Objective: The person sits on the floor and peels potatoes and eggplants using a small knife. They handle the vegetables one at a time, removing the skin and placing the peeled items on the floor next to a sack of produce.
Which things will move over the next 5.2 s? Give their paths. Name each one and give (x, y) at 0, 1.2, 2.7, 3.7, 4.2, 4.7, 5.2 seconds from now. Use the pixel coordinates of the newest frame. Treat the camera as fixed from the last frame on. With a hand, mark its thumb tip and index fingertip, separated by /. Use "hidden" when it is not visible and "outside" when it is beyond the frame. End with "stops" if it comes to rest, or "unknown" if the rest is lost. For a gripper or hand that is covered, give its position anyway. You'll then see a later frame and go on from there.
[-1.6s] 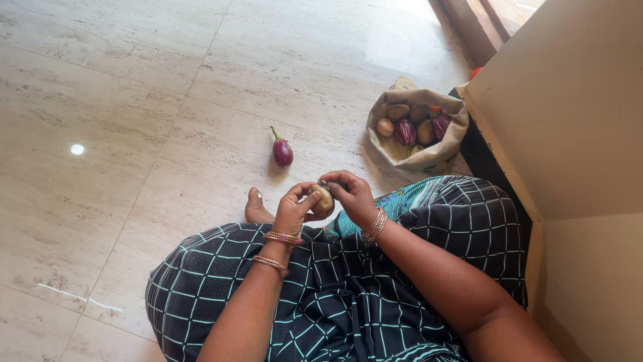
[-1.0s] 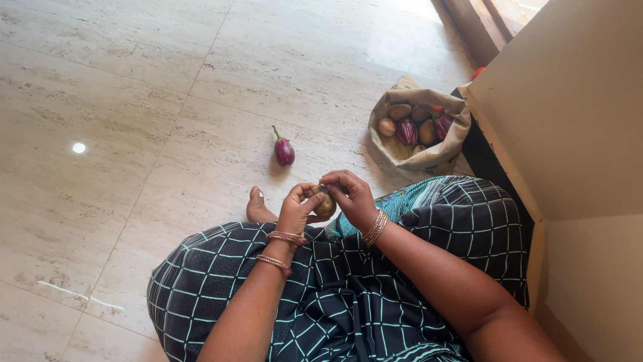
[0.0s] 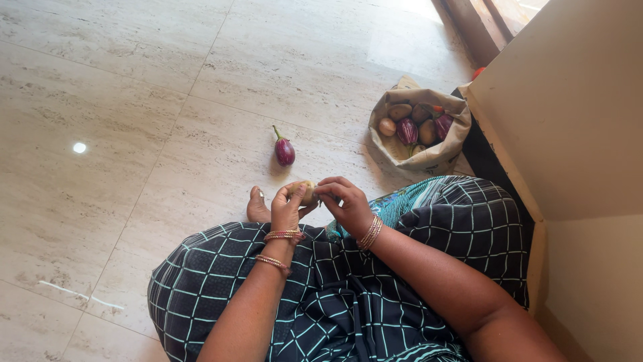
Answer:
yellow-brown potato: (302, 193) (309, 189) (310, 185) (322, 190) (305, 185) (307, 186) (321, 193)
small grey cloth: (318, 195) (323, 190) (323, 191) (332, 179) (320, 192) (320, 192) (330, 181)
left hand: (302, 184)/(302, 183) (304, 186)/(306, 180) (307, 184)/(314, 179) (317, 189)/(322, 181) (302, 182)/(303, 174) (303, 182)/(299, 177) (320, 192)/(318, 180)
right hand: (322, 199)/(318, 192) (326, 190)/(323, 186) (327, 190)/(323, 184) (335, 179)/(331, 173) (323, 194)/(319, 188) (324, 192)/(321, 187) (331, 180)/(327, 175)

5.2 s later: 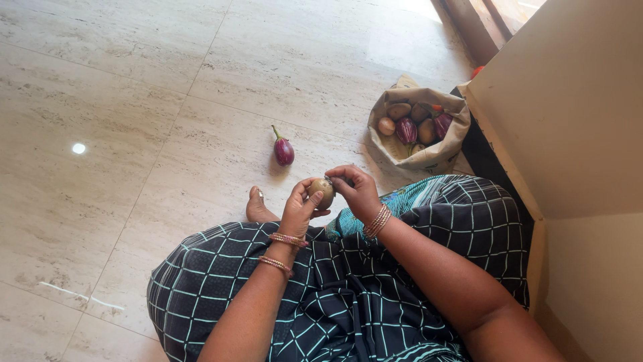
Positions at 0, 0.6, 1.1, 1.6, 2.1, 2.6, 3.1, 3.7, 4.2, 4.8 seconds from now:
yellow-brown potato: (320, 193) (320, 195) (313, 186) (308, 187) (320, 194) (297, 186) (308, 187) (312, 189) stops
small grey cloth: (330, 181) (329, 183) (325, 188) (322, 191) (318, 191) (314, 191) (312, 179) (315, 178) (316, 178) (321, 181)
left hand: (320, 192)/(318, 180) (321, 193)/(319, 181) (317, 188)/(312, 174) (301, 182)/(305, 177) (316, 187)/(319, 184) (282, 180)/(293, 177) (304, 181)/(310, 177) (308, 184)/(312, 178) (316, 190)/(318, 183) (312, 188)/(312, 183)
right hand: (331, 180)/(327, 175) (332, 182)/(328, 176) (328, 188)/(326, 181) (324, 192)/(322, 184) (329, 187)/(325, 182) (319, 198)/(316, 194) (324, 196)/(314, 185) (328, 191)/(317, 182) (329, 190)/(320, 181) (331, 188)/(323, 180)

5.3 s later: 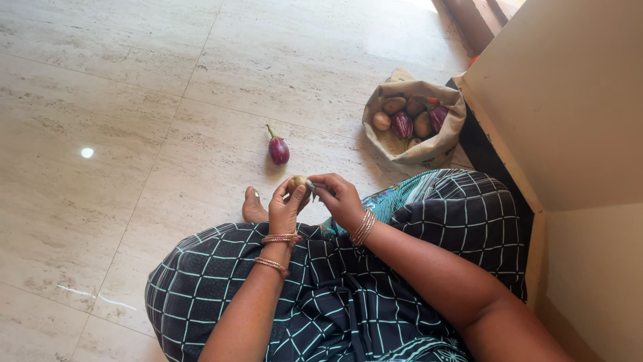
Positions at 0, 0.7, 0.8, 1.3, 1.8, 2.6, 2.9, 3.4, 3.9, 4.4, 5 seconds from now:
yellow-brown potato: (299, 189) (310, 196) (313, 198) (324, 202) (312, 193) (315, 157) (315, 153) (314, 147) (313, 141) stops
small pale potato: (381, 121) (381, 121) (381, 121) (381, 121) (381, 121) (381, 121) (381, 121) (381, 121) (373, 129) (365, 137) (321, 187)
small grey cloth: (312, 189) (320, 192) (323, 195) (327, 198) (326, 207) (365, 143) (363, 139) (380, 90) (383, 99) (380, 127) (325, 172)
left hand: (301, 187)/(298, 177) (315, 200)/(306, 192) (320, 202)/(310, 194) (335, 206)/(318, 200) (321, 197)/(301, 189) (323, 155)/(305, 143) (328, 140)/(308, 130) (334, 110)/(307, 92) (377, 122)/(371, 104) (372, 139)/(365, 125) (322, 181)/(326, 178)
right hand: (317, 191)/(312, 181) (327, 193)/(321, 186) (327, 193)/(322, 187) (328, 197)/(324, 191) (318, 198)/(315, 191) (368, 138)/(362, 134) (367, 135)/(362, 132) (388, 85)/(383, 79) (394, 93)/(391, 84) (386, 122)/(384, 114) (339, 191)/(325, 174)

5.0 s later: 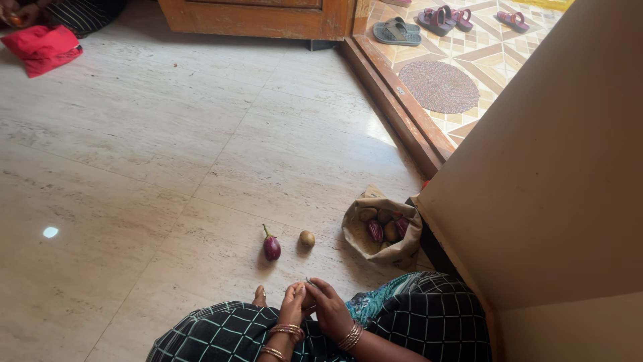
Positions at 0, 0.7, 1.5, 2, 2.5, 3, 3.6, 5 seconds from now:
small pale potato: (298, 291) (303, 308) (288, 299) (282, 296) (284, 296) (285, 298) (289, 299) (293, 304)
small grey cloth: (308, 283) (302, 292) (295, 303) (293, 299) (292, 298) (295, 298) (298, 294) (299, 304)
left hand: (301, 286)/(305, 283) (303, 301)/(299, 296) (283, 294)/(278, 293) (280, 296)/(280, 288) (284, 295)/(276, 292) (284, 295)/(276, 299) (286, 297)/(278, 295) (292, 298)/(293, 296)
right hand: (319, 301)/(309, 284) (310, 305)/(302, 293) (305, 315)/(295, 304) (299, 316)/(292, 306) (299, 317)/(293, 306) (300, 316)/(295, 305) (302, 308)/(298, 298) (308, 306)/(301, 297)

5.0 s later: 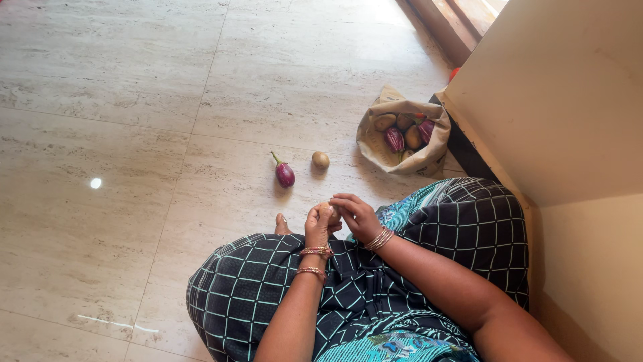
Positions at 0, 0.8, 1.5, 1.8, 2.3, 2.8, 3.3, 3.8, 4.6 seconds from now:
small grey cloth: (333, 208) hidden hidden hidden (337, 196) (342, 198) (347, 204) (344, 205) hidden

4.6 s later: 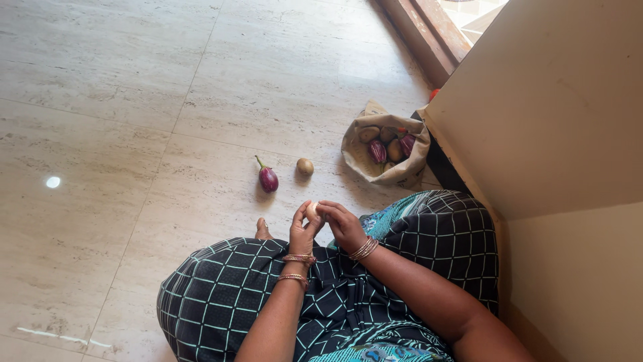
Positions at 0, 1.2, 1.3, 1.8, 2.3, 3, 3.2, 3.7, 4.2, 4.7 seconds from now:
right hand: (329, 217)/(320, 207) (331, 210)/(324, 201) (330, 211)/(323, 202) (330, 213)/(324, 205) (330, 217)/(324, 209) (331, 216)/(322, 207) (333, 209)/(325, 204) (321, 222)/(316, 216) (332, 203)/(327, 201) (332, 220)/(319, 209)

